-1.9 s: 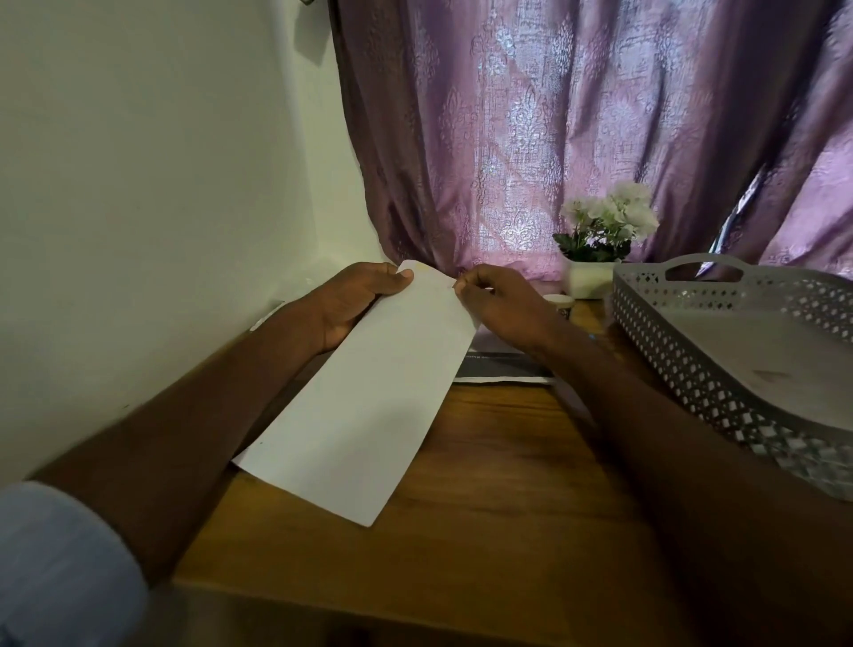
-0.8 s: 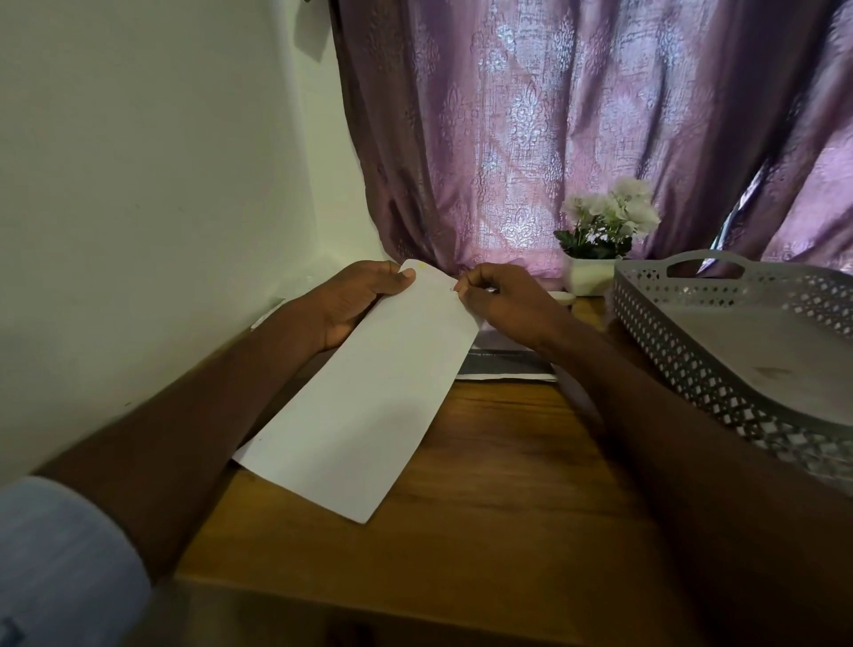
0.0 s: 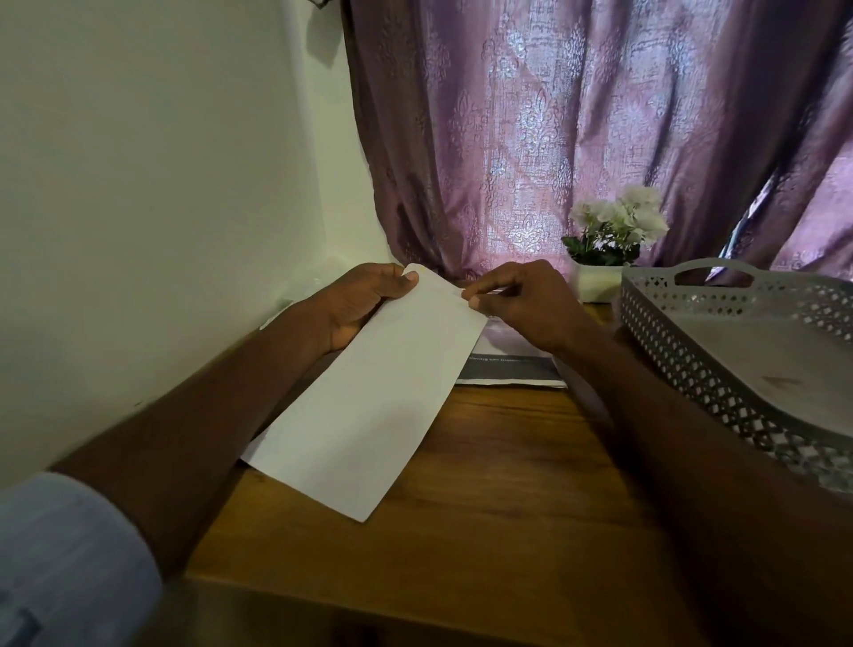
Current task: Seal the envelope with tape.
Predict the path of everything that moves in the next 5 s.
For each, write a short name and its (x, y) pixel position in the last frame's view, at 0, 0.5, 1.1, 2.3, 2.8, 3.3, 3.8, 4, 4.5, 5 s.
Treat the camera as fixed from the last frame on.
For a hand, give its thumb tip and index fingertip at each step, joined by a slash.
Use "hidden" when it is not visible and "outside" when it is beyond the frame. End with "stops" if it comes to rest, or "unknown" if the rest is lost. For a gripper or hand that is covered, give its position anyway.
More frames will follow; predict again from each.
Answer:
white envelope: (376, 392) (378, 395) (374, 395) (384, 401) (390, 405) (391, 397) (393, 402) (396, 404) (423, 391) (426, 404)
left hand: (416, 279)/(424, 289) (423, 284)/(430, 294) (422, 284)/(432, 295) (435, 285)/(445, 295) (439, 287)/(447, 296) (430, 270)/(431, 285) (439, 268)/(433, 281) (443, 269)/(439, 282) (416, 276)/(420, 289) (422, 288)/(432, 275)
right hand: (472, 302)/(465, 291) (475, 304)/(470, 307) (471, 308)/(468, 307) (475, 295)/(471, 288) (476, 298)/(474, 283) (478, 263)/(474, 286) (487, 234)/(476, 291) (495, 231)/(476, 286) (478, 264)/(478, 276) (469, 277)/(465, 278)

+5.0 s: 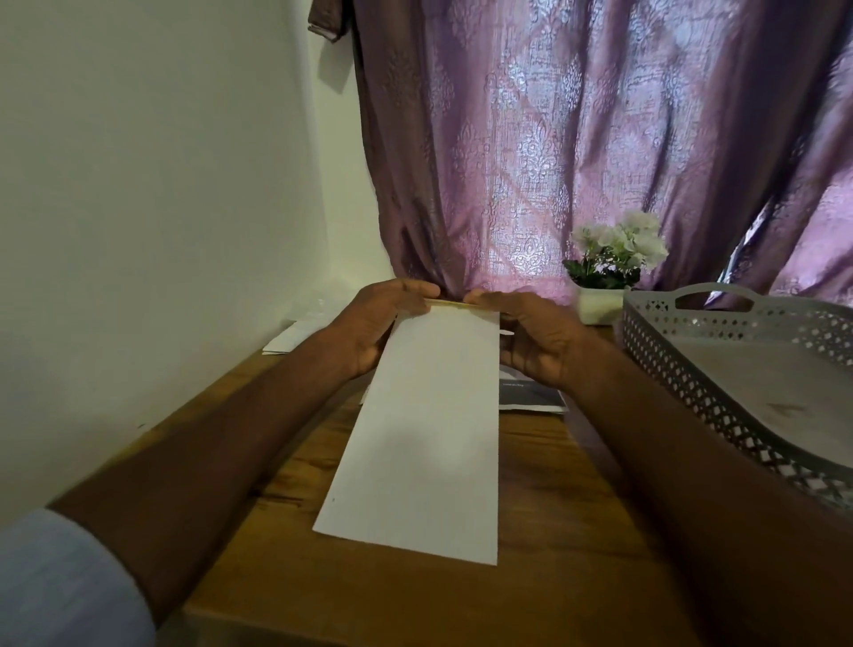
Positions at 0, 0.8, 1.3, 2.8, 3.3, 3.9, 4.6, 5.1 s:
white envelope: (428, 427) (437, 432) (439, 436) (412, 437) (422, 446) (398, 449) (455, 364) (388, 473)
left hand: (425, 310)/(435, 297) (428, 307)/(427, 297) (417, 283)/(423, 302) (408, 269)/(408, 289) (431, 312)/(423, 323) (434, 270)/(428, 294) (377, 262)/(370, 272) (267, 448)/(286, 439)
right hand: (472, 300)/(468, 301) (470, 315)/(470, 304) (472, 315)/(472, 303) (474, 311)/(478, 306) (469, 310)/(473, 300) (462, 308)/(461, 300) (471, 358)/(460, 346) (447, 538)/(438, 471)

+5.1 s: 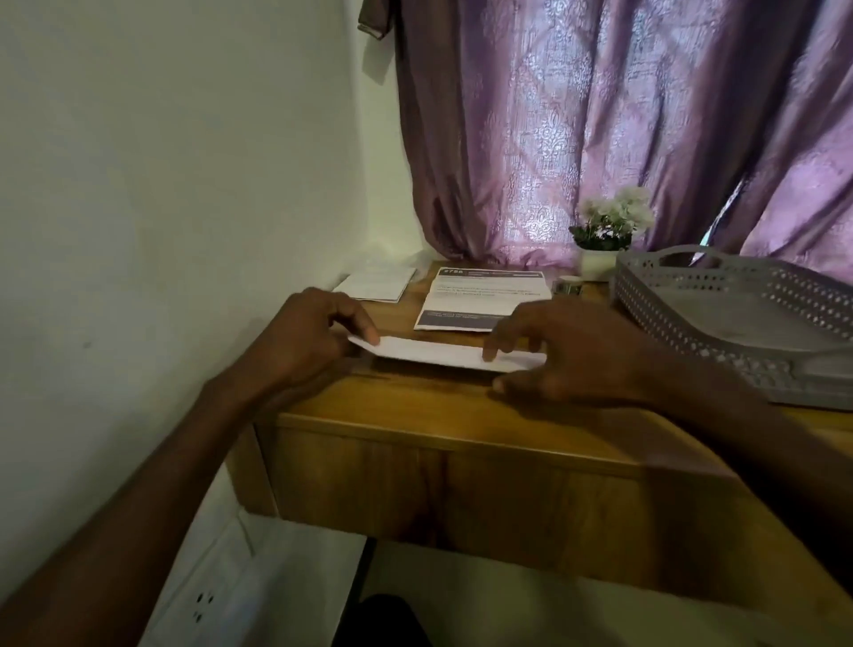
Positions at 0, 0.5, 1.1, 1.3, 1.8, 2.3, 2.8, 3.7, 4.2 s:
white envelope: (450, 354) (505, 380) (475, 376) (475, 378) (494, 383) stops
roll of patterned tape: (569, 287) (569, 287) (569, 287) (569, 287) (569, 287) (569, 287) (557, 271) (535, 245) (528, 262)
left hand: (362, 348)/(377, 340) (427, 364)/(421, 333) (423, 365)/(419, 334) (422, 366)/(418, 334) (435, 357)/(428, 331) (504, 286)/(492, 287) (482, 289)/(468, 276) (517, 311)/(502, 292) (516, 313)/(501, 300)
right hand: (491, 384)/(483, 353) (422, 356)/(425, 337) (519, 368)/(518, 342) (519, 370)/(520, 342) (517, 349)/(522, 325) (562, 290)/(573, 282) (560, 277)/(563, 266) (542, 250)/(545, 255) (533, 266)/(531, 268)

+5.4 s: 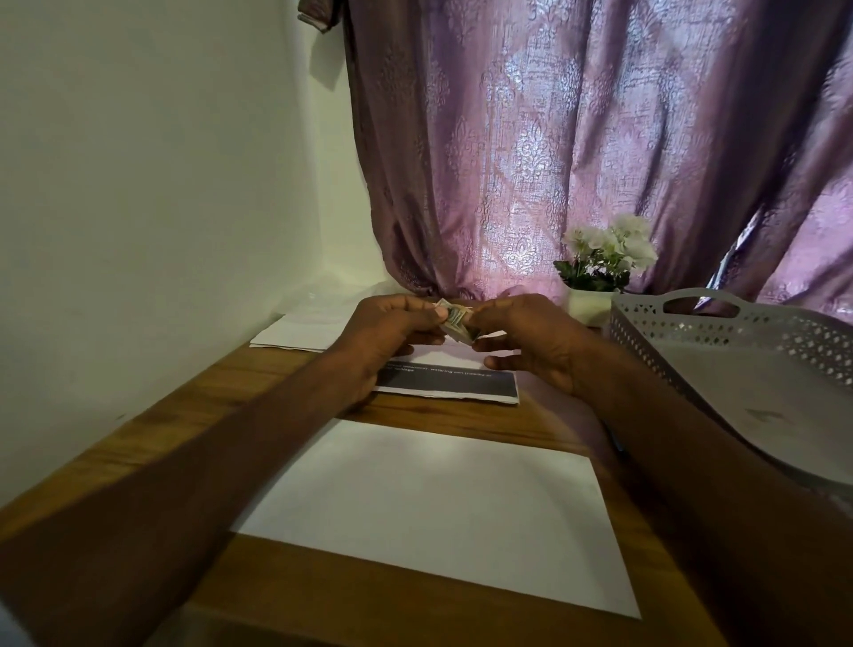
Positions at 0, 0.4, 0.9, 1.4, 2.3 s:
small piece of patterned tape: (450, 315) (435, 300) (451, 304) (455, 308) (446, 318)
right hand: (465, 325)/(463, 322) (482, 320)/(483, 324) (526, 346)/(544, 334) (461, 308)/(462, 312) (451, 318)/(451, 324)

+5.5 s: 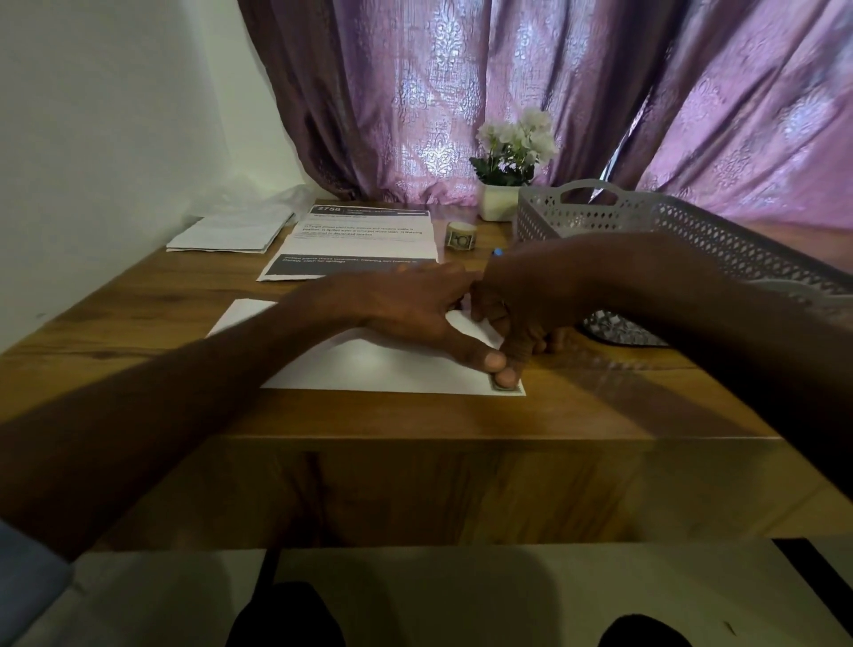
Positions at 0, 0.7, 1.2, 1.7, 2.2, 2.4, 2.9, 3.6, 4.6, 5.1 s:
left hand: (502, 363)/(508, 314) (489, 350)/(475, 323) (489, 346)/(473, 323) (488, 349)/(474, 327) (490, 351)/(475, 326) (488, 352)/(472, 328) (487, 353)/(474, 328) (495, 347)/(474, 326) (271, 345)/(215, 343) (242, 327)/(175, 275)
right hand: (518, 374)/(499, 334) (475, 371)/(523, 373) (496, 354)/(530, 360) (496, 333)/(524, 345) (478, 357)/(525, 356) (479, 377)/(520, 359) (492, 349)/(526, 348) (506, 362)/(533, 362) (490, 340)/(504, 323) (492, 342)/(506, 326)

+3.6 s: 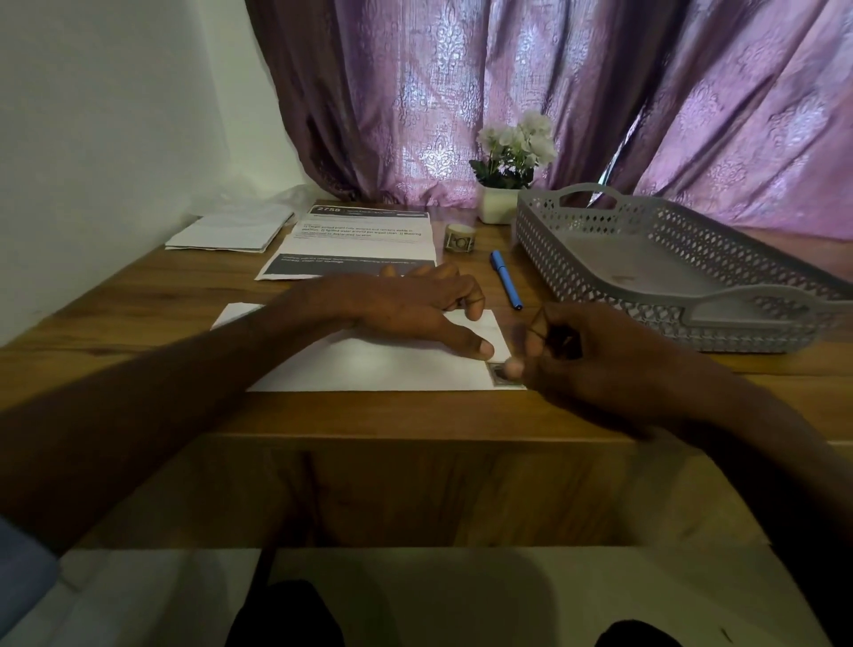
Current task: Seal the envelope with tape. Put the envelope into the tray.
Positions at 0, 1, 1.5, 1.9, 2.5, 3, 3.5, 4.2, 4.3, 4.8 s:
white envelope: (367, 352) (373, 349) (368, 352) (355, 310) (471, 106) (663, 108) (626, 252) (591, 277) (589, 277) (597, 274)
small piece of patterned tape: (507, 375) hidden hidden (516, 368) (546, 256) (641, 243) hidden hidden hidden hidden
left hand: (490, 349)/(471, 328) (267, 343)/(212, 341) (239, 325)/(173, 273) (214, 280)/(194, 250) (298, 22)/outside (549, 3)/outside (560, 163)/(558, 163) (527, 202)/(527, 201) (528, 207)/(530, 211) (532, 208)/(530, 218)
right hand: (501, 363)/(528, 364) (486, 342)/(500, 324) (488, 344)/(502, 327) (474, 264)/(480, 238) (484, 37)/(492, 54) (704, 49)/(697, 57) (646, 241)/(652, 233) (599, 274)/(601, 258) (598, 267)/(608, 258) (597, 277)/(586, 253)

